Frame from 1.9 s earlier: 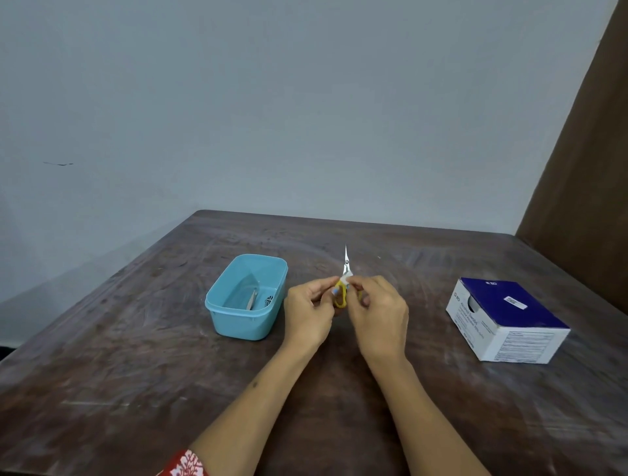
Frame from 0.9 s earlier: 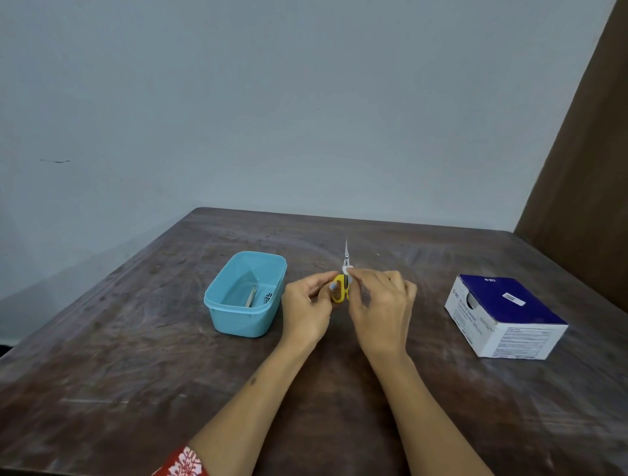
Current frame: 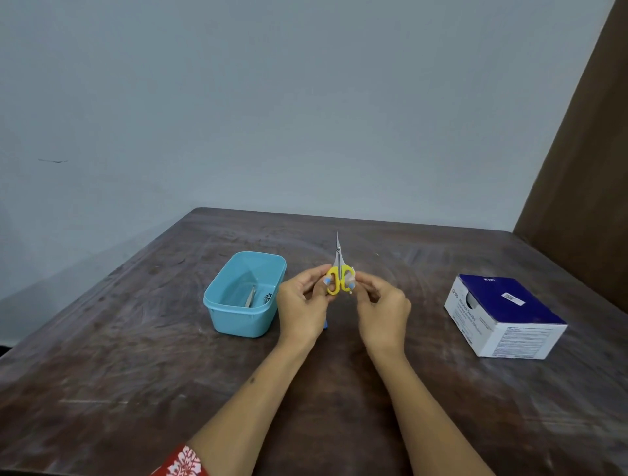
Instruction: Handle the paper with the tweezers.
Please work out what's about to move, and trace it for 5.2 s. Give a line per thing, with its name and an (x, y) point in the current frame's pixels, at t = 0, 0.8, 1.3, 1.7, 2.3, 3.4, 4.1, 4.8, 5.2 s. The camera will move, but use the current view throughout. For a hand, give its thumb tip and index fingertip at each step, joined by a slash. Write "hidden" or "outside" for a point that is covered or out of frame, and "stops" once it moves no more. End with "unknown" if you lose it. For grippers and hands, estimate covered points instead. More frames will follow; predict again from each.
small yellow-handled scissors: (339, 265) (339, 266) (344, 275) (352, 283) (354, 283) (362, 285) (358, 282) (351, 284) (356, 288)
small white paper wipe: (350, 278) (340, 285) (342, 277) (350, 272) (358, 271) (365, 266) (355, 271) (353, 273) (357, 268)
left hand: (329, 279)/(333, 265) (329, 280)/(331, 266) (334, 287)/(339, 273) (340, 293)/(347, 280) (339, 295)/(345, 282) (370, 307)/(367, 280) (349, 299)/(363, 284) (350, 295)/(356, 281) (350, 297)/(356, 286)
right hand: (356, 284)/(353, 271) (343, 293)/(342, 284) (347, 287)/(344, 280) (358, 284)/(354, 276) (361, 282)/(359, 274) (369, 272)/(369, 261) (367, 284)/(358, 269) (357, 284)/(356, 277) (364, 278)/(357, 267)

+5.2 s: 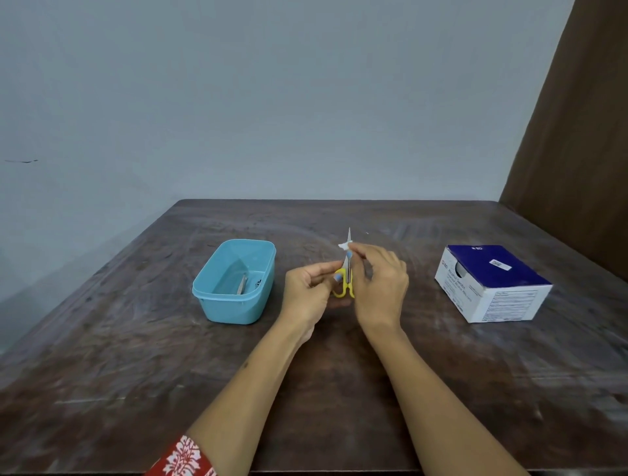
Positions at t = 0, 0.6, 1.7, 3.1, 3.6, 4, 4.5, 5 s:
small yellow-handled scissors: (346, 266) (344, 261) (333, 253) (328, 254) (335, 254) (334, 254) (332, 250) (319, 230)
small white paper wipe: (345, 246) (348, 245) (334, 255) (335, 256) (341, 251) (342, 251) (345, 253) (338, 270)
left hand: (341, 275)/(347, 264) (338, 273)/(341, 259) (328, 269)/(330, 256) (323, 266)/(329, 253) (329, 267)/(334, 254) (329, 268)/(332, 254) (327, 265)/(330, 250) (308, 251)/(308, 232)
right hand: (353, 255)/(346, 245) (353, 256)/(350, 251) (339, 266)/(338, 262) (335, 271)/(334, 266) (347, 261)/(346, 253) (352, 264)/(346, 255) (346, 263)/(344, 255) (333, 277)/(337, 281)

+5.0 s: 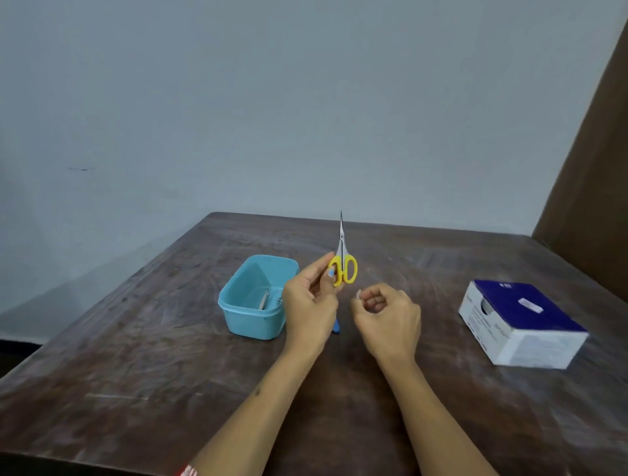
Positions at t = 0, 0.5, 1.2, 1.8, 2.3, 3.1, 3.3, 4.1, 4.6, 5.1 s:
small yellow-handled scissors: (342, 252) (270, 285) (264, 297) (258, 308) stops
small white paper wipe: (358, 293) (356, 294) (361, 289) (375, 287) (368, 272) (357, 278) (361, 273) (356, 286) (364, 274) (350, 294)
blue-handled metal nail file: (337, 325) (337, 325) (337, 325) (347, 290) (352, 272) (359, 278) (361, 288) (358, 278) (363, 291) (350, 278)
left hand: (330, 272)/(332, 254) (254, 290)/(255, 289) (265, 267)/(264, 275) (336, 320)/(341, 310) (352, 296)/(349, 280) (354, 305)/(363, 292) (354, 310)/(364, 295) (351, 308)/(359, 292) (353, 310)/(361, 295) (346, 300)/(351, 282)
right hand: (353, 300)/(357, 304) (352, 300)/(355, 302) (359, 291)/(362, 295) (382, 295)/(379, 279) (371, 276)/(369, 266) (361, 282)/(358, 275) (365, 279)/(362, 271) (357, 287)/(357, 284) (367, 280)/(364, 271) (353, 296)/(353, 292)

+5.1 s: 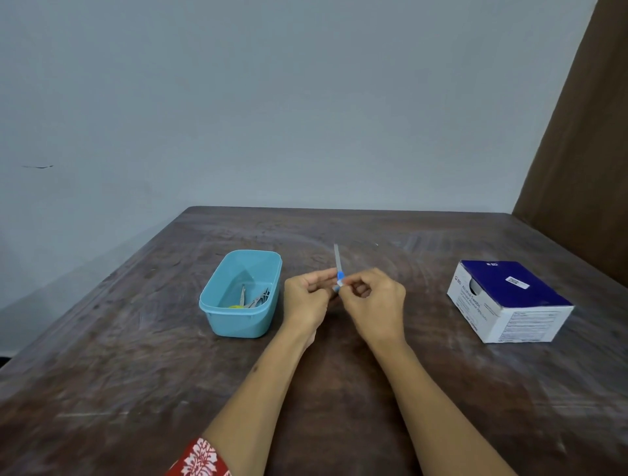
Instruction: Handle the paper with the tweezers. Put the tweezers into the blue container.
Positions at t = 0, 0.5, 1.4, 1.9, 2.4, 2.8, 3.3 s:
small white paper wipe: (339, 285) (340, 279) (339, 275) (336, 286) (348, 282) (387, 309) hidden
blue-handled metal nail file: (339, 269) (338, 268) (329, 263) (286, 232) hidden hidden hidden
left hand: (336, 290)/(339, 272) (340, 279)/(340, 271) (341, 258)/(347, 256) (303, 224)/(295, 240) (251, 289)/(241, 276) (346, 286)/(355, 273) outside
right hand: (343, 286)/(342, 282) (346, 279)/(343, 271) (337, 276)/(333, 266) (337, 287)/(333, 282) (348, 285)/(347, 279) (389, 316)/(391, 306) outside

